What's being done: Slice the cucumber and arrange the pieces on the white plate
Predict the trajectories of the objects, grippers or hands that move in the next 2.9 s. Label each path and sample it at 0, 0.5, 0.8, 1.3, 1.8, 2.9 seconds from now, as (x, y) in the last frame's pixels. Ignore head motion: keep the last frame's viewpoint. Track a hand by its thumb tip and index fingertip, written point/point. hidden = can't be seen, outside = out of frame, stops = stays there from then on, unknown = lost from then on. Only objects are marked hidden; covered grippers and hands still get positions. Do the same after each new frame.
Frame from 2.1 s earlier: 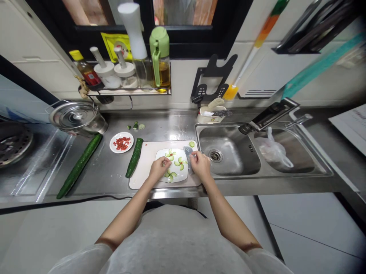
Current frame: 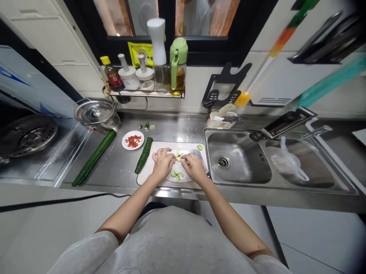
small red chili piece: hidden (177, 165) (178, 169) (179, 171) (176, 173) hidden
left hand: (174, 159)/(175, 160) (176, 166)/(176, 167) (175, 169)/(176, 170) (172, 168)/(174, 166) (173, 172)/(174, 171) (176, 173)/(174, 172)
right hand: (182, 161)/(180, 160) (180, 166)/(179, 167) (180, 170)/(179, 171) (181, 171)/(180, 172) (179, 173)/(179, 175) unknown

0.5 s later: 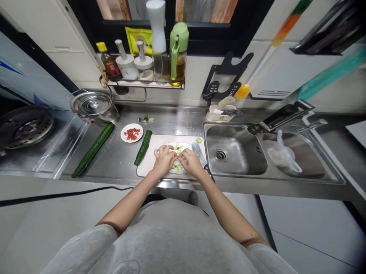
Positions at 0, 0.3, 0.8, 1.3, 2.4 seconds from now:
small red chili piece: (177, 156) (178, 160) (178, 161) (176, 164) hidden
left hand: (175, 156)/(176, 157) (175, 160)/(176, 161) (172, 159)/(173, 157) (173, 163)/(173, 162) (175, 164)/(174, 163)
right hand: (179, 157)/(178, 158) (179, 160)/(179, 161) (180, 161)/(180, 163) (178, 164)/(179, 166) unknown

